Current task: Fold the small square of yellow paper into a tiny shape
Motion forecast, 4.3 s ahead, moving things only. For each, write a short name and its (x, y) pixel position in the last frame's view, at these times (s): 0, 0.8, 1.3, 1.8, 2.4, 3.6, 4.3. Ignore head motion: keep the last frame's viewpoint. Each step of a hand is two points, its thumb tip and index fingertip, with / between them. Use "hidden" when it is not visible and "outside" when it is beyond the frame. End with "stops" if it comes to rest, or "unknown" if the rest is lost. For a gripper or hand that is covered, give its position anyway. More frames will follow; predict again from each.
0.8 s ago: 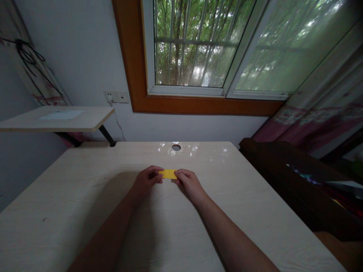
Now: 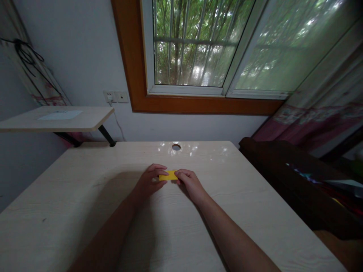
right hand: (176, 172)/(177, 182) (174, 172)/(173, 171) (172, 175)/(173, 172) (171, 177)/(172, 169) (171, 177)/(172, 172) (173, 174)/(173, 172) (170, 176)/(169, 177)

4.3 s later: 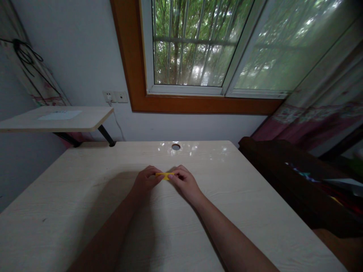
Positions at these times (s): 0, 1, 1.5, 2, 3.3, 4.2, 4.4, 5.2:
left hand: (164, 176)/(163, 177) (163, 176)/(164, 172) (163, 175)/(162, 178) (154, 168)/(155, 172) (163, 177)/(163, 180) (163, 176)/(163, 179) (161, 175)/(162, 178) (163, 177)/(163, 180)

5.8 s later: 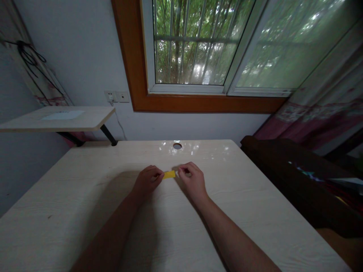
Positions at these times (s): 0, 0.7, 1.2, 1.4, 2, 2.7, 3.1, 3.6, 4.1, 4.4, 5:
left hand: (163, 174)/(163, 178) (162, 174)/(163, 178) (166, 177)/(166, 167) (169, 182)/(170, 168) (167, 177)/(168, 168) (164, 172)/(168, 171) (163, 172)/(165, 172) (163, 171)/(161, 160) (162, 169)/(157, 156) (159, 168)/(161, 160) (164, 177)/(166, 172)
right hand: (181, 169)/(178, 171) (174, 173)/(172, 175) (179, 169)/(177, 172) (177, 171)/(175, 174) (175, 171)/(173, 174) (172, 175)/(170, 177) (171, 179)/(171, 184) (174, 173)/(173, 175) (176, 175)/(168, 172) (177, 174)/(169, 169) (172, 176)/(169, 171)

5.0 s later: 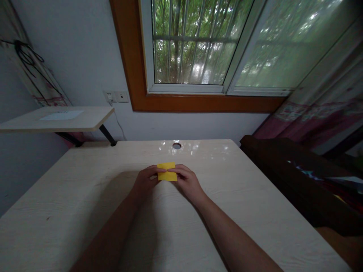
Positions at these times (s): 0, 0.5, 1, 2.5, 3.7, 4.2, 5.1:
right hand: (172, 176)/(168, 171) (174, 172)/(170, 178) (172, 173)/(173, 163) (172, 174)/(176, 166) stops

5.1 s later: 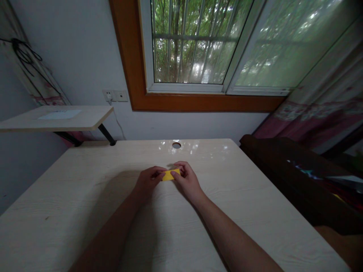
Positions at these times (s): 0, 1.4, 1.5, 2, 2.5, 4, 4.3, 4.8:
right hand: (173, 173)/(175, 165) (172, 174)/(173, 167) (172, 174)/(173, 167) (172, 174)/(173, 167) (172, 174)/(173, 166) (170, 176)/(170, 168) stops

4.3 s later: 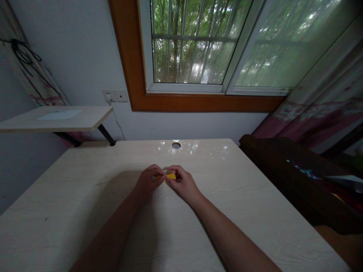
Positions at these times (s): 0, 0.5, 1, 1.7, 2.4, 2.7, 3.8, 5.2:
small yellow paper: (170, 176) (169, 175) (169, 174) (168, 174) (166, 171) (163, 169) (164, 170) (169, 169)
left hand: (165, 176)/(166, 177) (166, 176)/(166, 176) (166, 178)/(167, 169) (164, 177)/(166, 168) (162, 174)/(163, 166) (161, 172)/(160, 165) (161, 172)/(161, 167) (160, 172)/(160, 164)
right hand: (168, 178)/(168, 170) (169, 177)/(169, 170) (171, 176)/(172, 167) (169, 178)/(170, 168) (172, 174)/(175, 165) (176, 170)/(180, 163) (176, 170)/(180, 162) (172, 172)/(175, 179)

